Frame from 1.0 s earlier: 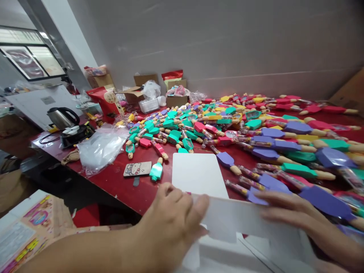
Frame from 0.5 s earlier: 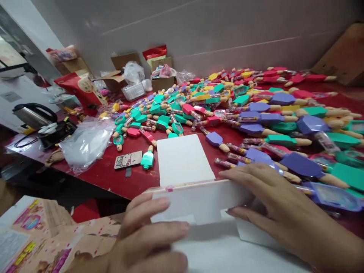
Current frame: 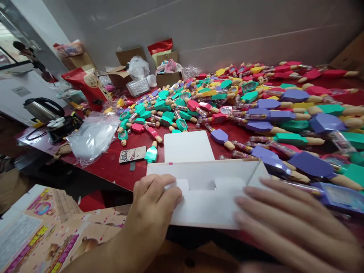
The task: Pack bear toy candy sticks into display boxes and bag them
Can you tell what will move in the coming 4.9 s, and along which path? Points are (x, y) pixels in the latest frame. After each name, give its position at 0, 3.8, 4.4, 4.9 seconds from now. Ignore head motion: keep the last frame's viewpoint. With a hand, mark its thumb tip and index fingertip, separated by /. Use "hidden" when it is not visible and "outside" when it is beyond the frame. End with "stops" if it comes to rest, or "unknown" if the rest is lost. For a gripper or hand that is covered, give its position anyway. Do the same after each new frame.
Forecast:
white display box with printed outside: (205, 190) (200, 132) stops
brown cardboard insert: hidden (314, 170) (245, 175) (256, 157)
left hand: (174, 192)/(179, 194) (267, 181)/(257, 165) (246, 163)/(237, 162) (182, 157)/(171, 155)
right hand: (250, 233)/(233, 197) outside (252, 177)/(238, 159) (326, 153)/outside

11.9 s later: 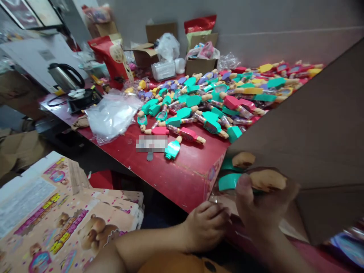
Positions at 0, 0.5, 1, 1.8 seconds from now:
white display box with printed outside: (307, 159) (307, 153) (304, 151) (305, 145)
teal bear candy stick: (245, 182) (230, 171) stops
teal bear candy stick: hidden hidden (176, 123) (318, 234)
left hand: (225, 228)/(228, 222) (227, 232)/(229, 228) (181, 115)/(178, 111) (217, 226)/(225, 224)
right hand: (239, 174)/(252, 176) (219, 174)/(234, 167) (233, 203)/(237, 203) (342, 222)/(336, 219)

